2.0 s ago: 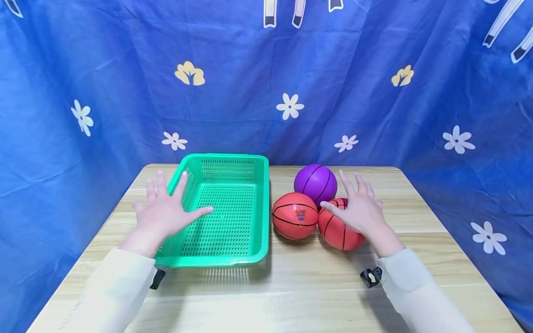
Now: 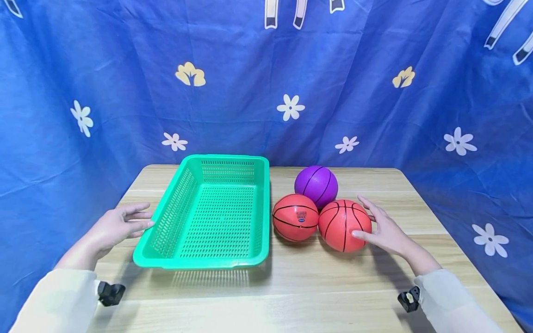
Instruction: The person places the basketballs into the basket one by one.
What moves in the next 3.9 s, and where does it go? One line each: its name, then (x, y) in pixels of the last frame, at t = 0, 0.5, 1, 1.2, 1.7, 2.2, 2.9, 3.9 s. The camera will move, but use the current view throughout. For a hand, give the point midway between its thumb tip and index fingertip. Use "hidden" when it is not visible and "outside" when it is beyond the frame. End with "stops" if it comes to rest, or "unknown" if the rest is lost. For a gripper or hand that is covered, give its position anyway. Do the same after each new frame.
red basketball: (345, 226) (345, 225) (345, 225) (346, 226) (354, 199) (329, 182) (272, 172) (217, 163)
right hand: (342, 214) (340, 220) (339, 221) (341, 220) (352, 194) (330, 175) (270, 164) (210, 152)

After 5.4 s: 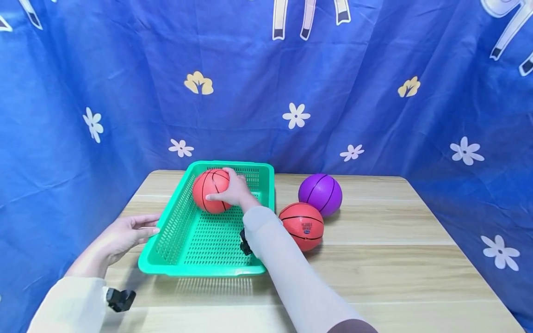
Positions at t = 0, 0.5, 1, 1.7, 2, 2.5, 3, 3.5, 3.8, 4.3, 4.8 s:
purple basketball: (321, 194) (321, 194) (321, 194) (321, 194) (321, 194) (321, 194) (321, 194) (324, 196) (325, 195) (328, 193) (332, 175)
right hand: (200, 181) (203, 177) (210, 158) (234, 159) (260, 163) (291, 168) (308, 179) (312, 189) (311, 190) (316, 188) (321, 168)

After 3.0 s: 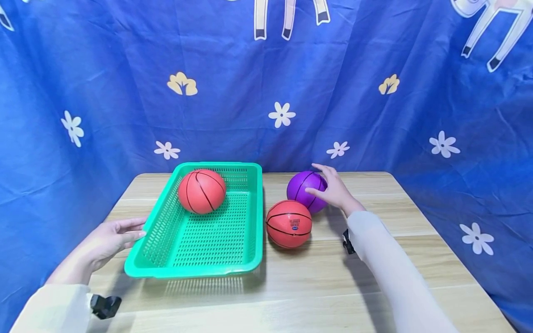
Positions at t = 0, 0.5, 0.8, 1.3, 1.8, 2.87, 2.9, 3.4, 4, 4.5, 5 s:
purple basketball: (307, 191) (308, 191) (308, 190) (311, 188) (313, 170) (247, 159) (245, 160) (206, 182) (187, 213) (183, 233) (182, 236)
right hand: (295, 177) (300, 187) (299, 188) (303, 185) (307, 166) (244, 151) (241, 152) (202, 172) (176, 203) (168, 224) (170, 229)

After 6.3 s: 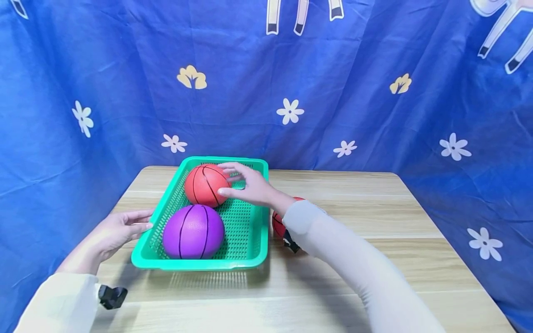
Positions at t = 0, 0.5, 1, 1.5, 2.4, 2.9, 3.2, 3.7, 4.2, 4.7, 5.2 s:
red basketball with logo: (281, 222) (281, 222) (281, 222) (281, 222) (299, 223) (305, 208) (306, 192) (287, 172) (256, 177) (240, 188) (235, 194)
right hand: (203, 179) (243, 171) (274, 180) (288, 198) (290, 212) (298, 198) (300, 182) (280, 161) (248, 168) (229, 180) (220, 189)

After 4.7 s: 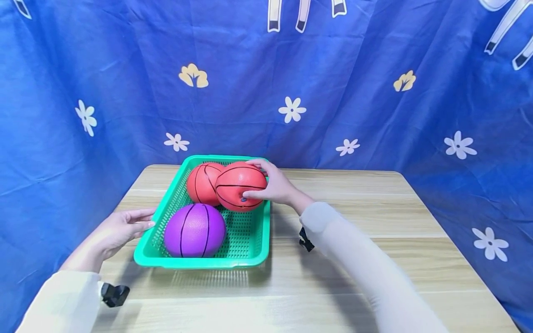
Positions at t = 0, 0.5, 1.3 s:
red basketball with logo: (241, 187) (235, 194) (239, 201)
right hand: (230, 179) (222, 188) (232, 196)

